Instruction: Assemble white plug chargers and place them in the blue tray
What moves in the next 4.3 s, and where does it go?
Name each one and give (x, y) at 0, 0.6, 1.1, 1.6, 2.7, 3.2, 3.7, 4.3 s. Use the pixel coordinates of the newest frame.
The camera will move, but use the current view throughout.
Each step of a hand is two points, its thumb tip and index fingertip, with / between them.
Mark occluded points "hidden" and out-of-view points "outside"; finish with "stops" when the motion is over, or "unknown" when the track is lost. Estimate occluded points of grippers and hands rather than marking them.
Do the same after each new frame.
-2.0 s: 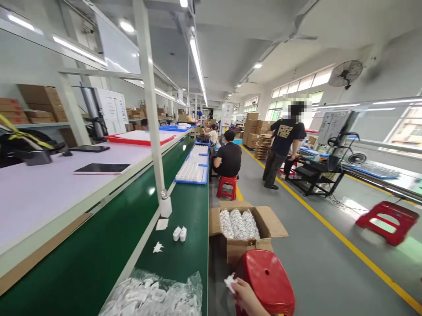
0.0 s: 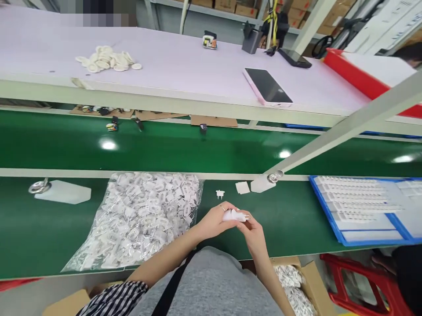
white plug charger: (236, 219) (236, 219) (236, 219) (236, 219) (299, 232) (393, 242) (389, 231) (386, 221)
white plug charger: (235, 211) (235, 211) (235, 211) (235, 211) (301, 225) (396, 237) (394, 227) (393, 218)
white charger body: (229, 215) (218, 233) (219, 233) (234, 239) (303, 240) (398, 247) (390, 235) (383, 224)
left hand: (238, 223)/(237, 212) (217, 237)/(219, 230) (215, 233)/(217, 231) (231, 242)/(227, 221) (299, 241)/(300, 221) (406, 257)/(387, 236) (415, 227)/(401, 222) (345, 227)/(338, 230)
right hand: (237, 221)/(235, 214) (220, 236)/(217, 228) (222, 235)/(218, 228) (237, 242)/(235, 235) (307, 253)/(307, 222) outside/(394, 237) unknown

